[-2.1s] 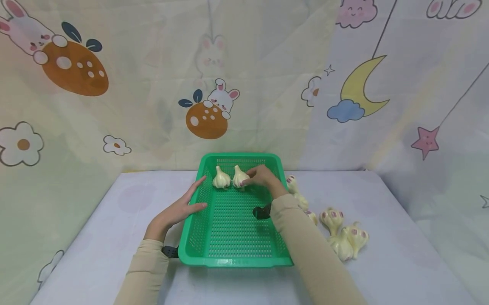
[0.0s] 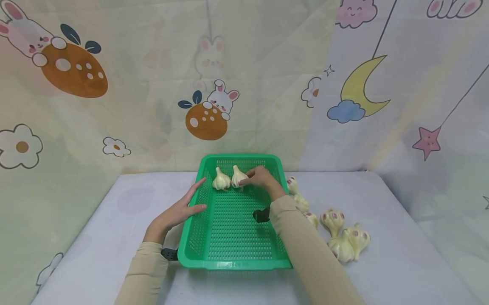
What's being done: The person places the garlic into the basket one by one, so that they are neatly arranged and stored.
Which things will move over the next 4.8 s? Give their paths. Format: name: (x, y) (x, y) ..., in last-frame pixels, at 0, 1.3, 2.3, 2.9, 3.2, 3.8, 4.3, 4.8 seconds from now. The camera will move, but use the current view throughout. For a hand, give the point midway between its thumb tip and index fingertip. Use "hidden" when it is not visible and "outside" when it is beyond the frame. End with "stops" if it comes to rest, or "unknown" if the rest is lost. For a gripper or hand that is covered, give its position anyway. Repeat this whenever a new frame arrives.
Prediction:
right hand: (243, 184) (249, 171) (244, 180) (243, 179) (244, 174) (250, 171) (323, 206) (355, 231)

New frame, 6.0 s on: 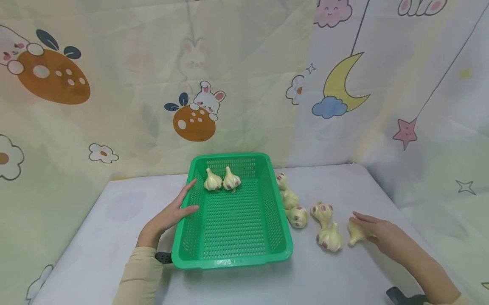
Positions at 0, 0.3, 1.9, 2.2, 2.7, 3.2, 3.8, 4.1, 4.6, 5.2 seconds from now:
white garlic bulb: (358, 230) (361, 224) (344, 197) (344, 197) (347, 196) (352, 183) (330, 176) (315, 178) (288, 183) (252, 182)
right hand: (361, 231) (366, 224) (350, 197) (350, 198) (352, 196) (355, 185) (336, 177) (322, 179) (294, 183) (255, 181)

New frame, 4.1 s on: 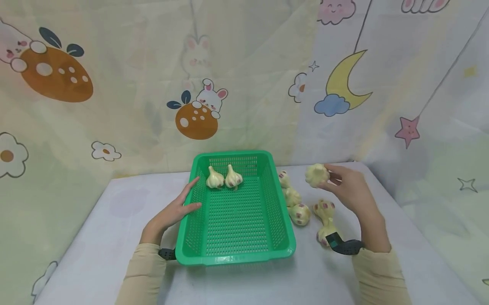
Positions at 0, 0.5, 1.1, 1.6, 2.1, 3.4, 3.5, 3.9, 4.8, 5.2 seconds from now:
white garlic bulb: (317, 175) (290, 181) (254, 180) (230, 185) (222, 191) (214, 197) (214, 197) (213, 195) stops
right hand: (324, 176) (297, 180) (258, 179) (234, 184) (230, 194) (219, 196) stops

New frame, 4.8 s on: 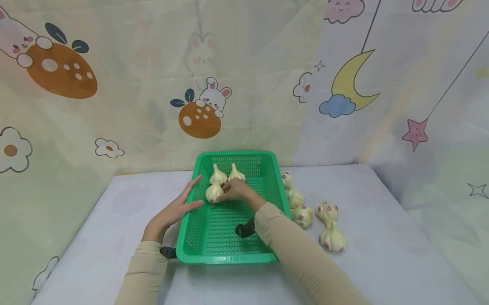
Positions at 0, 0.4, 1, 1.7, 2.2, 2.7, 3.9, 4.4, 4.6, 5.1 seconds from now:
right hand: (220, 199) (221, 197) (221, 195) (222, 195) (227, 193) (231, 175) (319, 181) (337, 189) (340, 195) (347, 221)

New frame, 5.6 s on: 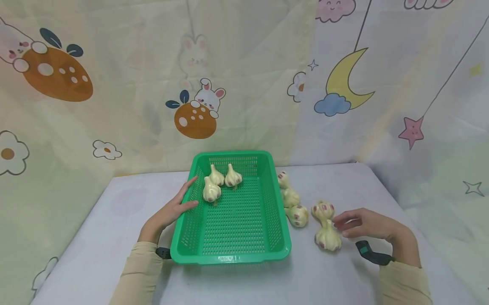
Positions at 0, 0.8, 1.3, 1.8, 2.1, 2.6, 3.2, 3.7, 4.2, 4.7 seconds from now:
white garlic bulb: (328, 238) (328, 238) (327, 238) (337, 237) (342, 235) (344, 233) (345, 227) (342, 217) (346, 207) (347, 200)
right hand: (341, 230) (337, 238) (336, 241) (343, 238) (346, 233) (348, 231) (348, 225) (345, 217) (348, 208) (351, 201)

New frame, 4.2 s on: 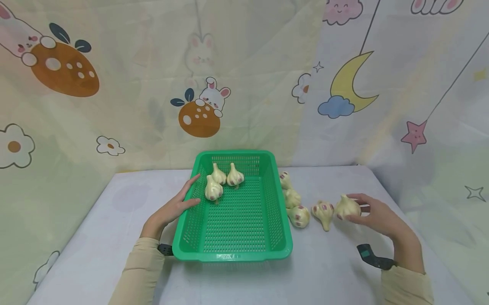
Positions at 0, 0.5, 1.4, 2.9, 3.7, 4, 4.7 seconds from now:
white garlic bulb: (348, 208) (349, 201) (340, 190) (294, 190) (269, 185) (256, 179) (237, 178)
right hand: (349, 210) (353, 203) (345, 191) (299, 191) (273, 185) (260, 179) (240, 179)

